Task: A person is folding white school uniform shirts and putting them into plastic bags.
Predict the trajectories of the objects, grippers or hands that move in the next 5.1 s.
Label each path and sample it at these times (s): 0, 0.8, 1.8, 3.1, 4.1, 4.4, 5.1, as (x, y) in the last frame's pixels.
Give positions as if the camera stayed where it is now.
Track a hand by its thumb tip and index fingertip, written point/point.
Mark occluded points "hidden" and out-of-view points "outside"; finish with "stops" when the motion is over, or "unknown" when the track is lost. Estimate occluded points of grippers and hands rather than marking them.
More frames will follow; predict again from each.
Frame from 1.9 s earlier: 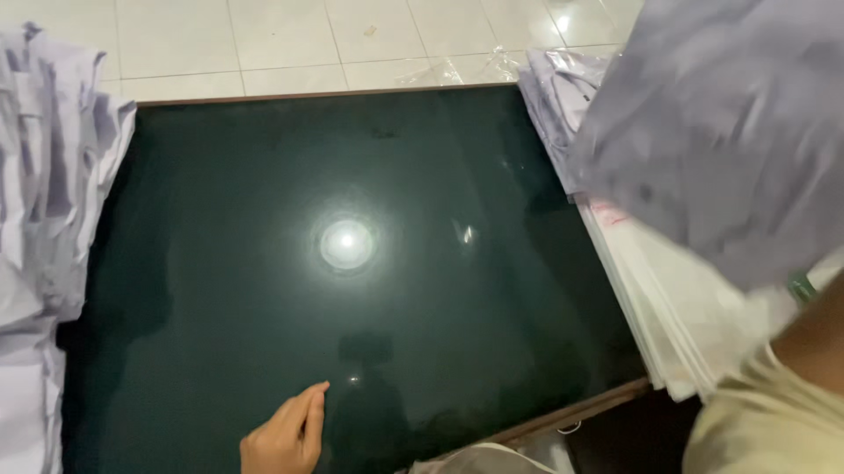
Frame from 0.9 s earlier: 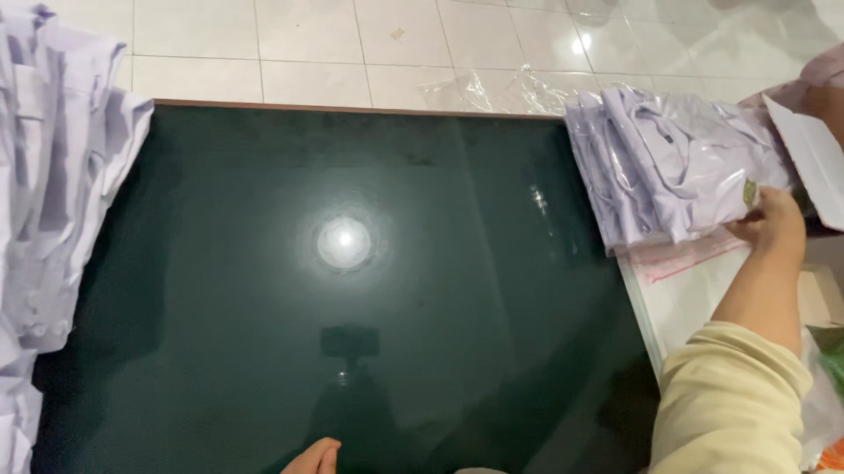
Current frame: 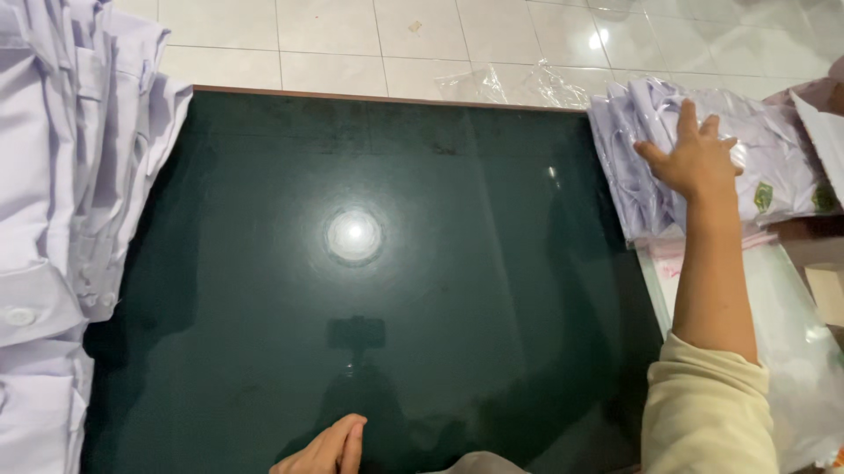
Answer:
folded white shirt with green badge: (40, 408) (40, 408) outside (474, 297) (468, 314) stops
left hand: (361, 429)/(367, 426) (390, 421)/(392, 430) outside outside (428, 451)/(420, 432) (415, 447)/(419, 442) (412, 473)/(413, 470)
right hand: (642, 150)/(694, 108) (521, 322)/(526, 303) (445, 367)/(439, 351) (531, 335)/(528, 314) (435, 469)/(443, 425) (432, 473)/(444, 430) outside

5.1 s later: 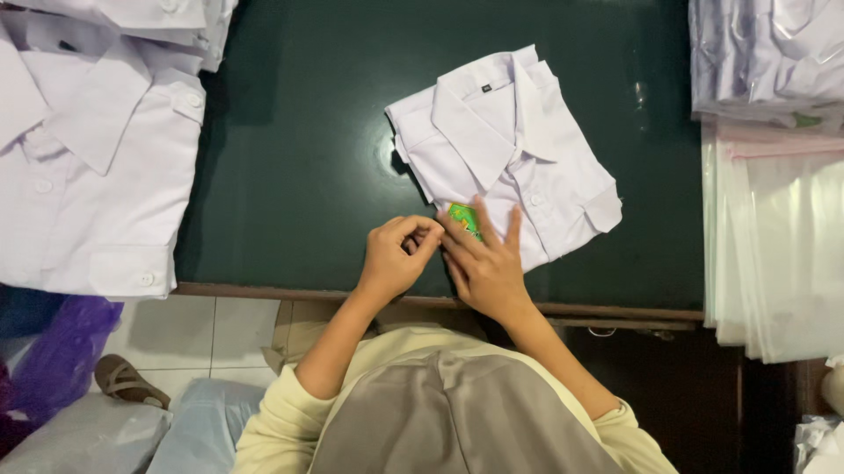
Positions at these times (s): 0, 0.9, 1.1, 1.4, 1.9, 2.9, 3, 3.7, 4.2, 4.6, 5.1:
folded white shirt with green badge: (508, 161) (511, 162) (508, 160) (509, 159) (497, 169) (499, 173) (501, 173) (515, 172) (512, 182) (511, 178) (510, 186)
left hand: (438, 238)/(439, 237) (467, 218)/(451, 209) (450, 216)/(435, 192) (456, 186)/(438, 141) (486, 237)/(448, 140) (483, 254)/(452, 140) (484, 254)/(451, 141) (492, 219)/(451, 128) (524, 183)/(506, 107) (523, 185)/(511, 105) (510, 204)/(496, 123)
right hand: (442, 262)/(436, 243) (459, 259)/(472, 225) (454, 261)/(459, 224) (459, 260)/(460, 227) (563, 220)/(594, 186) (619, 213)/(611, 224) (625, 214)/(614, 228) (456, 299)/(478, 222) (463, 323)/(468, 254) (500, 256)/(542, 196) (456, 288)/(475, 224)

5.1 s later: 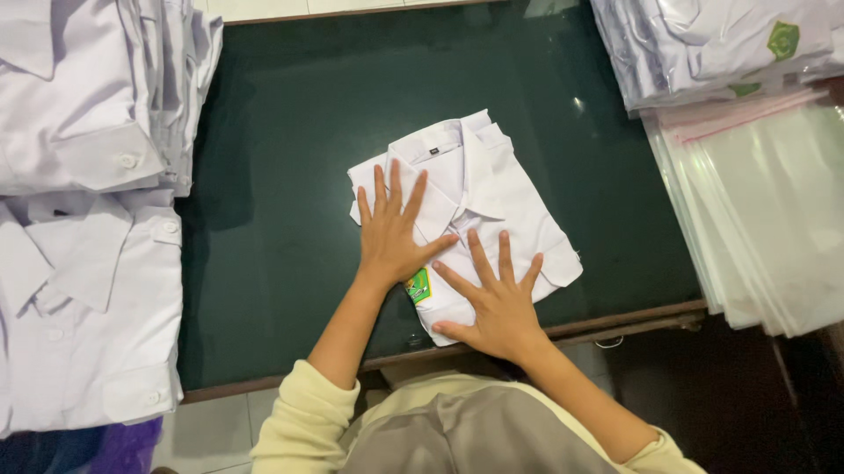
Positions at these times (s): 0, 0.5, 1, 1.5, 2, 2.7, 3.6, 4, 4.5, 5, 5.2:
folded white shirt with green badge: (464, 226) (459, 227) (459, 231) (459, 231) (459, 231) (459, 231) (459, 231) (455, 227) (526, 228) stops
clear plastic bag: hidden hidden (808, 213) (796, 206) (786, 201) (403, 274) (329, 260) (135, 349) (350, 271) (357, 242) (348, 225)
left hand: (461, 247)/(429, 179) (388, 239)/(369, 198) (353, 313)/(331, 280) (352, 313)/(331, 281) (353, 313)/(330, 280) (322, 296)/(318, 268) (246, 321)/(249, 313) (166, 407)/(193, 343) (440, 345)/(420, 319) (405, 274)/(384, 213) (399, 256)/(376, 201)
right hand: (434, 338)/(436, 273) (489, 337)/(482, 289) (739, 226)/(752, 233) (748, 222)/(751, 226) (765, 207)/(756, 209) (433, 364)/(444, 357) (473, 271)/(483, 247) (493, 244)/(549, 221) (571, 253)/(600, 248) stops

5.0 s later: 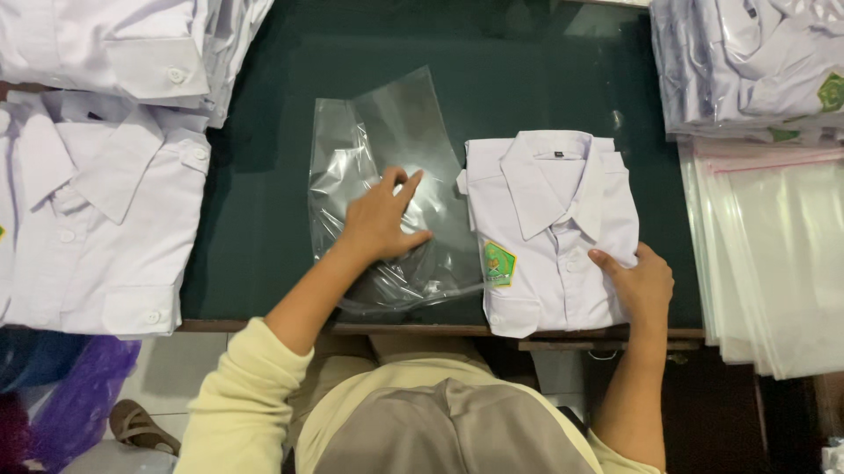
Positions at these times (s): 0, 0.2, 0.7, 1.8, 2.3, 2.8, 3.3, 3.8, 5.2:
folded white shirt with green badge: (551, 233) (552, 233) (557, 234) (569, 248) (564, 258) (568, 267) (554, 270) (545, 263) (594, 279)
clear plastic bag: (393, 204) (388, 185) (360, 174) (349, 170) (349, 170) (349, 170) (349, 170) (349, 170) (381, 184)
left hand: (431, 246)/(422, 182) (428, 227)/(417, 169) (393, 189)/(381, 149) (522, 237)/(475, 204) (541, 253)/(500, 244) (563, 261)/(506, 242) (550, 267)/(499, 234) (527, 287)/(506, 258) (417, 261)/(423, 233)
right hand: (595, 261)/(624, 260) (594, 262)/(624, 260) (595, 264)/(624, 263) (604, 238)/(655, 238) (596, 253)/(635, 259) (592, 265)/(632, 256) (510, 325)/(573, 251) (523, 295)/(563, 249) (581, 298)/(603, 261)

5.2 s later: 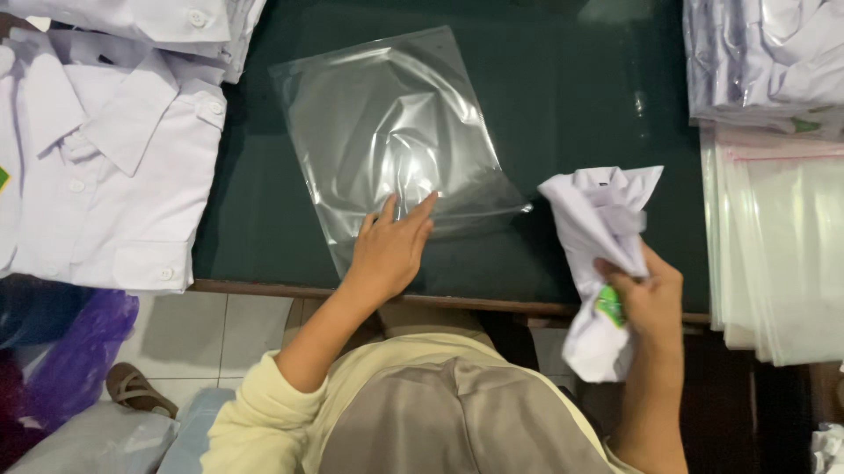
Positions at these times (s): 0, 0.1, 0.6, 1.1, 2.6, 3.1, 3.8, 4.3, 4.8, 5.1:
folded white shirt with green badge: (601, 261) (613, 269) (520, 284) (522, 282) (578, 246) (622, 243) (633, 253) (606, 225) (519, 221) (517, 230)
clear plastic bag: (396, 151) (389, 151) (401, 151) (420, 156) (615, 158) (643, 217) (644, 240) (616, 229) (522, 214) (520, 225)
left hand: (431, 232)/(436, 205) (433, 223)/(438, 196) (425, 198)/(436, 194) (455, 221)/(474, 189) (597, 314)/(590, 231) (608, 350)/(620, 267) (591, 373)/(565, 249) (496, 273)/(488, 226) (445, 253)/(460, 238) (464, 268)/(461, 244)
right hand: (589, 278)/(614, 242) (608, 291)/(627, 257) (544, 289)/(545, 272) (521, 301)/(520, 272) (551, 286)/(575, 261) (593, 256)/(597, 244) (576, 257)/(592, 239) (590, 239)/(612, 216) (514, 230)/(543, 187) (569, 211)/(606, 181)

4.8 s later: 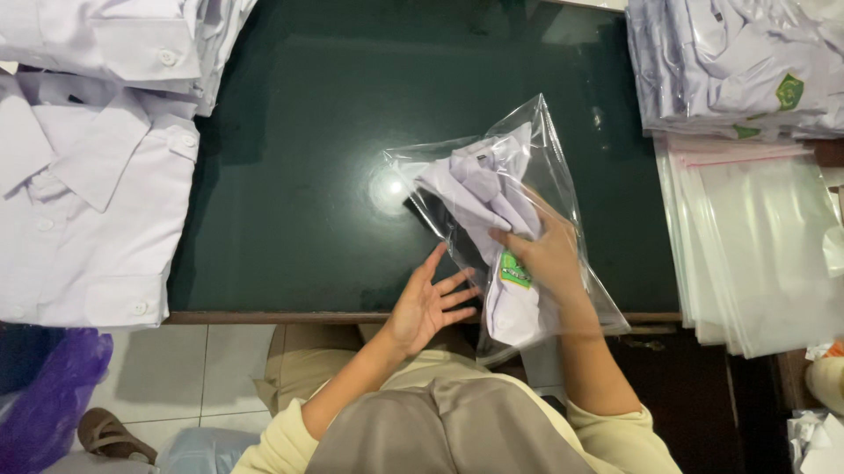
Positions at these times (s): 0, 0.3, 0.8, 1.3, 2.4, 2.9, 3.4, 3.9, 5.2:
folded white shirt with green badge: (498, 230) (498, 239) (508, 240) (505, 236) (495, 224) (488, 197) (484, 187) (476, 202) (414, 138)
clear plastic bag: (501, 224) (501, 234) (507, 234) (505, 230) (496, 219) (490, 197) (484, 191) (476, 204) (416, 146)
left hand: (430, 266)/(444, 251) (449, 279)/(445, 257) (467, 287)/(443, 261) (471, 290)/(437, 266) (460, 343)/(437, 277) (469, 308)/(437, 266) (455, 303)/(444, 281) (477, 300)/(458, 273) (392, 243)/(367, 209)
right hand: (494, 239)/(519, 196) (546, 218)/(578, 188) (496, 258)/(496, 212) (444, 249)/(428, 212) (479, 336)/(462, 289) (471, 305)/(457, 264) (480, 284)/(463, 249) (463, 298)/(490, 242) (477, 265)/(477, 246)

